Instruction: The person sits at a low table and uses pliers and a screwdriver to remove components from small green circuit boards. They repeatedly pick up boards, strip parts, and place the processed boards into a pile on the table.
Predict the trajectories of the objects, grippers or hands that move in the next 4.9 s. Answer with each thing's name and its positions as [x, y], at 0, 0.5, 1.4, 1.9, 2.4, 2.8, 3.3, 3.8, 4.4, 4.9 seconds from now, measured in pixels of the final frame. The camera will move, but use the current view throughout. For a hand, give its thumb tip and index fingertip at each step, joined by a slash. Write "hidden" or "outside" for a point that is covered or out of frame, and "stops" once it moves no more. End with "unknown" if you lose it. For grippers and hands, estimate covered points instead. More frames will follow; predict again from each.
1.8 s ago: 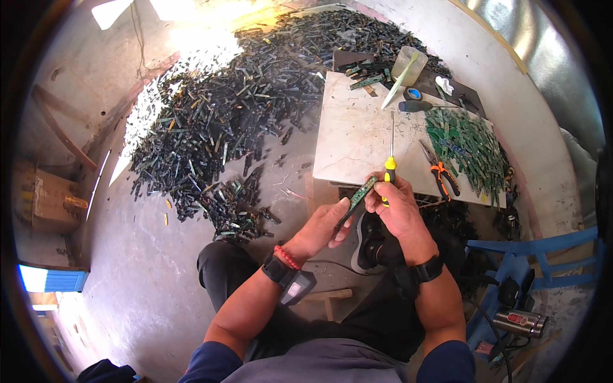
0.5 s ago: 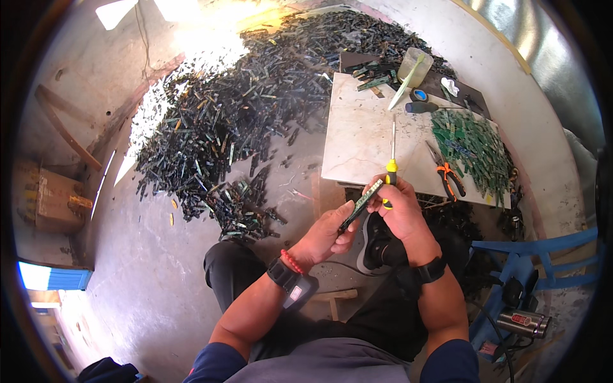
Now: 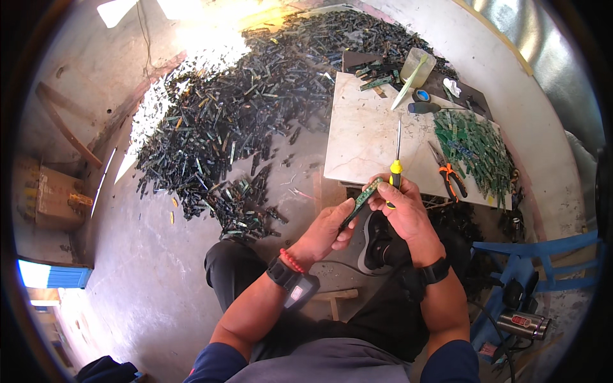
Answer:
yellow and black screwdriver: [397, 165] [394, 166] [385, 162] [390, 161] [391, 165] [398, 179] [391, 208] [388, 209] [388, 212] [385, 214]
narrow green circuit board: [366, 195] [364, 198] [358, 192] [363, 194] [367, 191] [361, 184] [360, 180] [359, 181] [355, 185] [353, 183]
black plastic casing strip: [353, 214] [352, 219] [347, 210] [358, 202] [361, 198] [356, 189] [356, 185] [355, 188] hidden hidden
left hand: [347, 198]/[351, 226] [346, 202]/[348, 235] [340, 196]/[346, 224] [355, 204]/[356, 226] [354, 198]/[358, 222] [351, 192]/[357, 212] [351, 192]/[356, 213] [354, 195]/[359, 208] [359, 197]/[352, 211] [358, 199]/[351, 215]
right hand: [383, 183]/[373, 180] [382, 186]/[370, 182] [374, 178]/[368, 180] [377, 178]/[373, 183] [383, 179]/[378, 185] [410, 195]/[408, 187] [406, 218]/[407, 207] [400, 221]/[400, 211] [406, 218]/[397, 212] [395, 221]/[390, 213]

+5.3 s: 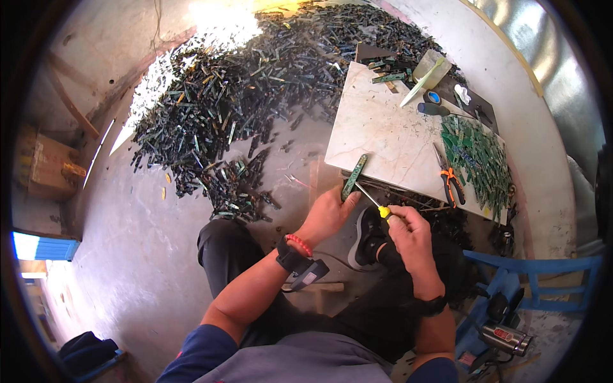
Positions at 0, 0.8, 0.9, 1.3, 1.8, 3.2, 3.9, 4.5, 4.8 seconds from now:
yellow and black screwdriver: [383, 211] [393, 219] [408, 222] [424, 201] [396, 202] [376, 201] [375, 217] [364, 212] [359, 213]
narrow green circuit board: [354, 176] [367, 197] [359, 188] [375, 209] [367, 203] [349, 189] [338, 183] stops
black plastic casing strip: hidden hidden hidden hidden [364, 202] [347, 187] [333, 192] hidden hidden
left hand: [358, 193]/[345, 203] [366, 208]/[354, 216] [360, 200]/[348, 212] [370, 220]/[354, 231] [345, 182]/[348, 210] [352, 197]/[356, 212] [333, 178]/[337, 200] [332, 179]/[340, 200] [332, 179]/[341, 203]
right hand: [393, 216]/[391, 206] [407, 229]/[399, 226] [423, 230]/[416, 226] [405, 198]/[406, 185] [379, 217]/[378, 217] [358, 209]/[355, 222] [382, 221]/[375, 232] [372, 215]/[363, 227] [369, 215]/[359, 224]

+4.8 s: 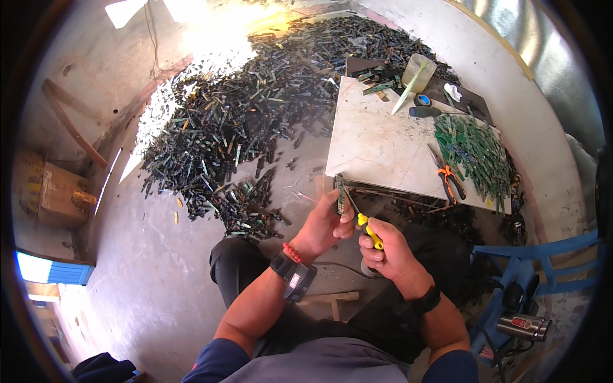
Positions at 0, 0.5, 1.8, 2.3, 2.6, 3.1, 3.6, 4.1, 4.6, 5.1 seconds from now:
yellow and black screwdriver: [362, 218] [361, 219] [376, 215] [375, 219] [378, 213] [384, 218] [410, 183] [405, 157] stops
narrow green circuit board: [340, 193] [338, 194] [346, 204] [350, 199] [350, 202] [361, 204] [346, 197] [355, 211] [370, 229] [368, 222]
black plastic casing strip: hidden hidden [339, 218] [343, 215] [343, 220] [348, 224] [338, 207] [347, 207] [353, 212] [356, 223]
left hand: [334, 189]/[345, 210] [332, 189]/[337, 211] [343, 199]/[344, 222] [346, 196]/[349, 217] [346, 200]/[347, 222] [355, 206]/[355, 228] [342, 197]/[342, 221] [355, 215]/[348, 233] [365, 225]/[349, 240] [362, 239]/[347, 256]
right hand: [372, 220]/[364, 229] [363, 223]/[360, 222] [378, 221]/[379, 207] [383, 218]/[374, 216] [380, 218]/[381, 206] [391, 214]/[381, 216] [408, 193]/[411, 180] [378, 184]/[385, 173] [363, 211]/[360, 200] [374, 218]/[362, 206]

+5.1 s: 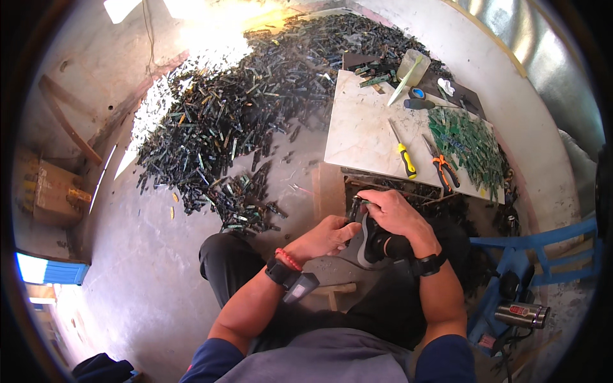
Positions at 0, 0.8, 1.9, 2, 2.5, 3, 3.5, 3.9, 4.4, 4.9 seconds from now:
narrow green circuit board: [366, 209] [347, 216] [373, 213] [377, 214] [364, 200] [374, 198] [385, 196] [513, 237] [411, 231] [357, 218]
black plastic casing strip: [353, 211] [340, 221] [352, 227] [354, 228] [347, 221] [343, 214] [360, 208] hidden hidden hidden
left hand: [360, 225]/[346, 243] [356, 231]/[342, 250] [354, 232]/[340, 252] [357, 234]/[341, 255] [348, 211]/[341, 234] [345, 211]/[338, 232] [344, 212]/[345, 239] [349, 211]/[347, 230] [356, 215]/[353, 239] [366, 221]/[360, 240]
right hand: [371, 205]/[360, 194] [349, 218]/[344, 223] [377, 213]/[368, 218] [382, 212]/[372, 221] [370, 195]/[365, 207] [390, 187]/[382, 197] [371, 195]/[372, 201] [506, 224]/[505, 227] [432, 194]/[405, 196] [366, 192]/[343, 202]

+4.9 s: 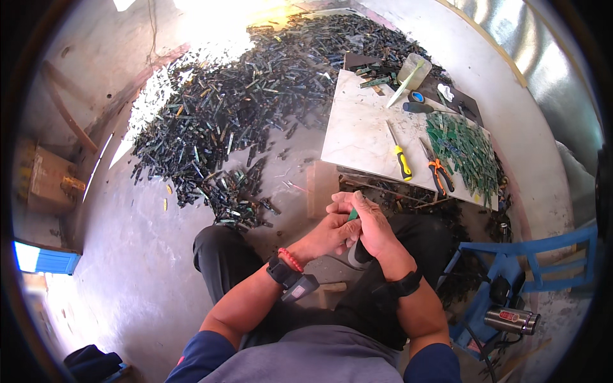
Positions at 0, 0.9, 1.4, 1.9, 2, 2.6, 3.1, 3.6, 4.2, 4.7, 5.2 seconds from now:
orange-handled pliers: [435, 165] [435, 164] [434, 166] [446, 163] [452, 172] [372, 207] [373, 205] [374, 205] [371, 209] [367, 212] [361, 219]
narrow green circuit board: [352, 216] [347, 194] [346, 191] [341, 189] [344, 188] [339, 189] [341, 190] [341, 192] [340, 193] [340, 192] [336, 197]
left hand: [361, 220]/[354, 239] [344, 201]/[342, 224] [343, 198]/[341, 221] [340, 196]/[338, 219] [341, 196]/[340, 219] [338, 194]/[338, 218] [340, 196]/[341, 217] [340, 198]/[339, 219] [339, 198]/[336, 220] [335, 196]/[331, 221] [335, 200]/[330, 222]
right hand: [362, 191]/[338, 200] [439, 170]/[441, 166] [435, 181]/[448, 169] [457, 175]/[441, 170] [462, 182]/[439, 176] [379, 227]/[378, 205] [379, 226]/[382, 200] [381, 227]/[383, 201] [376, 229]/[380, 212] [371, 234]/[371, 219] [366, 239]/[364, 228]

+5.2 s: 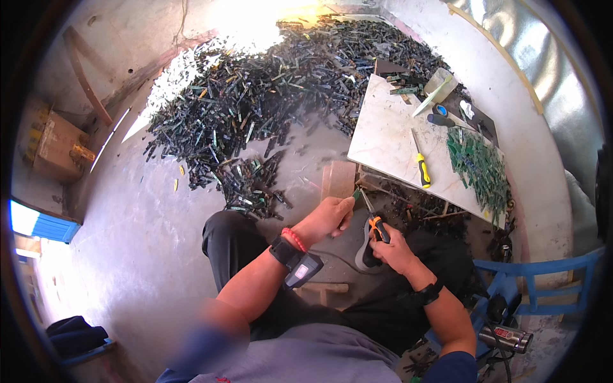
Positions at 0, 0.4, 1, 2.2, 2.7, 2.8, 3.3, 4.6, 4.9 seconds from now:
orange-handled pliers: [375, 221] [383, 227] [370, 250] [367, 248] [366, 252] [364, 252] [374, 242] [359, 248] [351, 259]
narrow green circuit board: [356, 196] [356, 205] [329, 222] [335, 241] [336, 240] [336, 240] [328, 233] stops
left hand: [354, 199]/[348, 220] [351, 205]/[342, 228] [324, 226]/[320, 248] [334, 244]/[324, 266] [335, 245]/[325, 264] [334, 245]/[325, 264] [328, 237]/[321, 260] stops
right hand: [378, 240]/[378, 230] [385, 246]/[388, 230] [364, 274]/[361, 262] [375, 268]/[379, 243] [369, 268]/[376, 255] [366, 270]/[375, 258] [378, 262]/[379, 248] [364, 263]/[370, 253] [354, 280]/[348, 275]

